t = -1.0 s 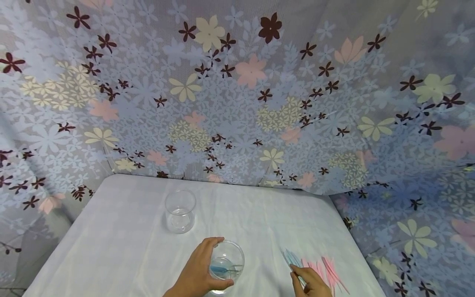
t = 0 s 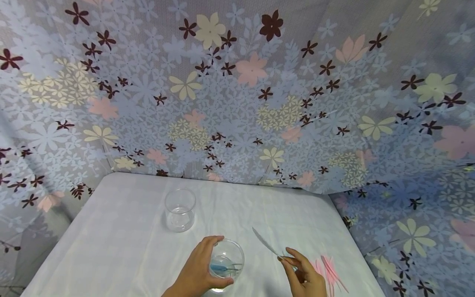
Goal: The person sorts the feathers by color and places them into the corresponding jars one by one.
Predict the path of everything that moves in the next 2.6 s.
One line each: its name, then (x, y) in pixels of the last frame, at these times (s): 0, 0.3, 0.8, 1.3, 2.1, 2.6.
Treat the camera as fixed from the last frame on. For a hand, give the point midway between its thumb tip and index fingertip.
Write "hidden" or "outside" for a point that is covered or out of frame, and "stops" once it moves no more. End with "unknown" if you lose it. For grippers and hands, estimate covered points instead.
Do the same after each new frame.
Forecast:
light blue feather: (267, 244) (257, 249) (247, 251) (232, 258) (218, 262) (217, 263)
right hand: (289, 254) (283, 259) (277, 260) (256, 258) (230, 258) (230, 258)

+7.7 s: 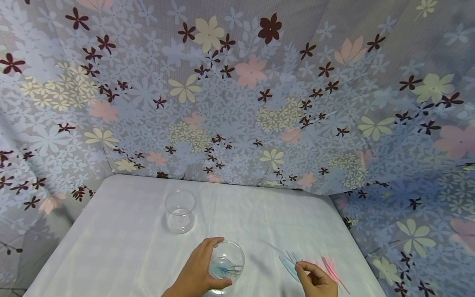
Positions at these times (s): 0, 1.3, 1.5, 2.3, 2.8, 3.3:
light blue feather: (278, 250) (231, 257) (227, 258) (218, 262) (217, 264) (217, 267)
right hand: (303, 262) (258, 256) (252, 255) (232, 258) (229, 259) (229, 263)

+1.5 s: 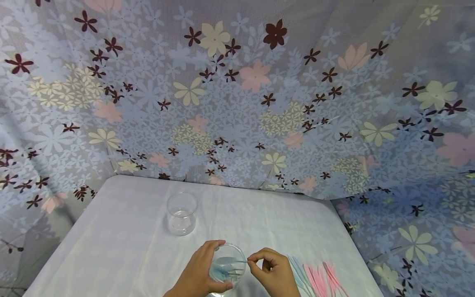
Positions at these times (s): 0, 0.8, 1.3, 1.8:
light blue feather: (229, 261) (220, 265) (219, 267) (218, 269)
right hand: (253, 259) (234, 261) (231, 262) (230, 266)

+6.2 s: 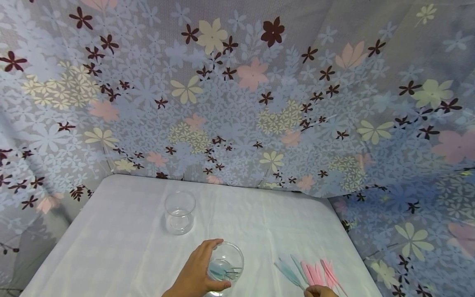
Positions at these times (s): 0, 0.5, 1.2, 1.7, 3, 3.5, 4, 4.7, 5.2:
light blue feather: (295, 267) (294, 264) (266, 243) (252, 248) (221, 266) (218, 267) (217, 268) (218, 270) hidden

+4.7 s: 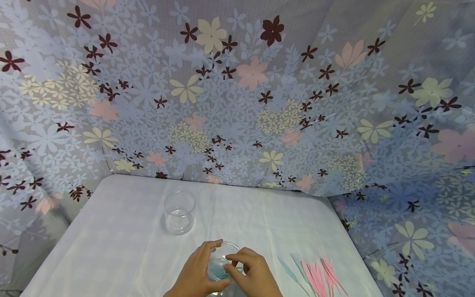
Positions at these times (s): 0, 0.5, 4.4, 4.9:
right hand: (232, 260) (293, 263) unknown

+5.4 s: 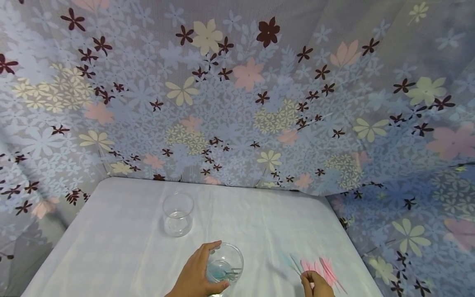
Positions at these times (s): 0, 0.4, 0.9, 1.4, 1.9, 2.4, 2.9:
light blue feather: hidden (271, 254) (245, 256) (230, 258) (222, 260) (219, 262) (218, 264)

